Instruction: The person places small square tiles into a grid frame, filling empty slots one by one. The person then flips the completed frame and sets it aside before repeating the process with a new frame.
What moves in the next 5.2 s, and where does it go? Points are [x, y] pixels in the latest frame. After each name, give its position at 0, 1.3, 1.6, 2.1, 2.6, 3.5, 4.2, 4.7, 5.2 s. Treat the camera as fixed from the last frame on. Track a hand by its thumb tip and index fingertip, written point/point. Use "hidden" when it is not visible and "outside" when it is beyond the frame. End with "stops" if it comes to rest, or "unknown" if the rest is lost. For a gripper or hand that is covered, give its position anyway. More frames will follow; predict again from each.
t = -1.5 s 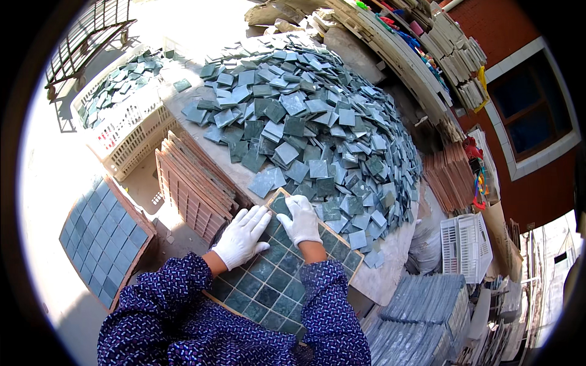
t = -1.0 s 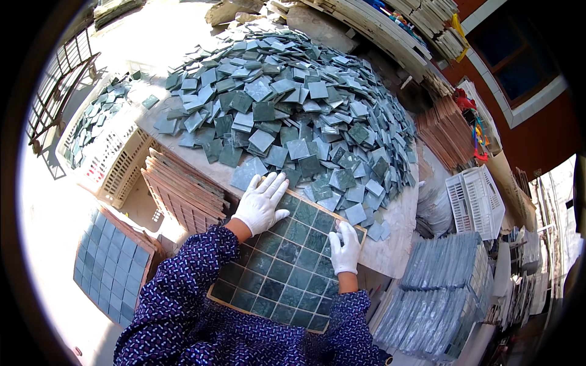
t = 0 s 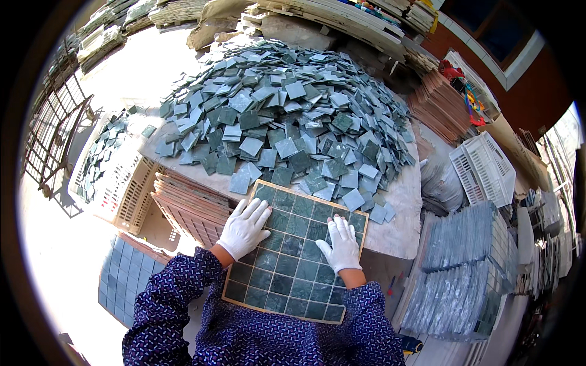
small dark green square tile: [339, 296] [339, 296] [339, 296] [339, 296] [339, 296] [339, 296] [339, 296] [339, 296] [342, 279]
left hand: [267, 232]/[269, 207] [269, 247]/[269, 219] [248, 293]/[242, 265] [213, 272]/[215, 250] [292, 297]/[288, 261] [217, 287]/[210, 267] [239, 292]/[216, 258] [238, 281]/[219, 249] [240, 280]/[220, 248]
right hand: [316, 242]/[331, 219] [257, 304]/[256, 272] [307, 225]/[319, 199] [229, 237]/[239, 206] [325, 280]/[340, 257] [332, 262]/[349, 241] [327, 292]/[353, 266] [349, 277]/[356, 266] [342, 280]/[345, 266]

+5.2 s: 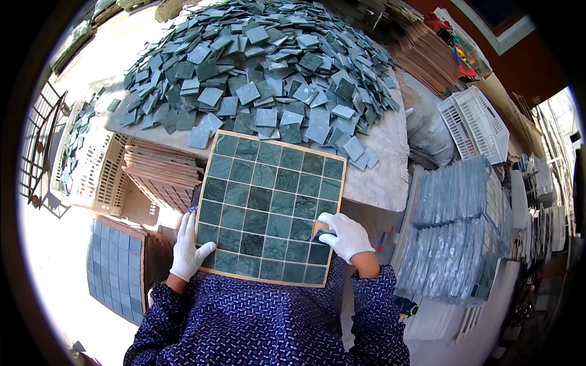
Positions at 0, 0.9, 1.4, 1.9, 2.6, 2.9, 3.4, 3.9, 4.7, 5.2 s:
wooden grid frame filled with green tiles: [270, 212] [270, 212] [267, 212] [256, 212] stops
small dark green square tile: [321, 236] [318, 255] [318, 255] [318, 255] [318, 255] [318, 255] hidden hidden hidden hidden
small green marbled square tile: [275, 249] [275, 249] [275, 249] [275, 249] [275, 249] [275, 249] [278, 251] [267, 250] [266, 257] [280, 251]
right hand: [323, 237]/[326, 221] [319, 244]/[336, 215] [315, 237]/[348, 203] [279, 251]/[288, 218] [303, 278]/[297, 279] [319, 257]/[319, 253] [284, 253]/[285, 239] [283, 247]/[279, 230] [286, 250]/[279, 239] [287, 249]/[287, 239]

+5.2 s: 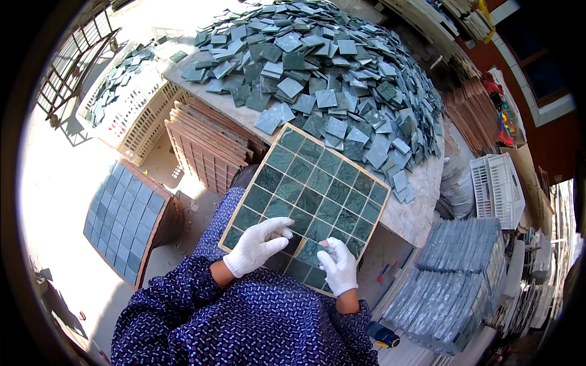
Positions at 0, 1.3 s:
left hand: [285, 241]/[291, 223] [231, 204]/[237, 192]
right hand: [317, 253]/[319, 244] [299, 238]/[296, 225]

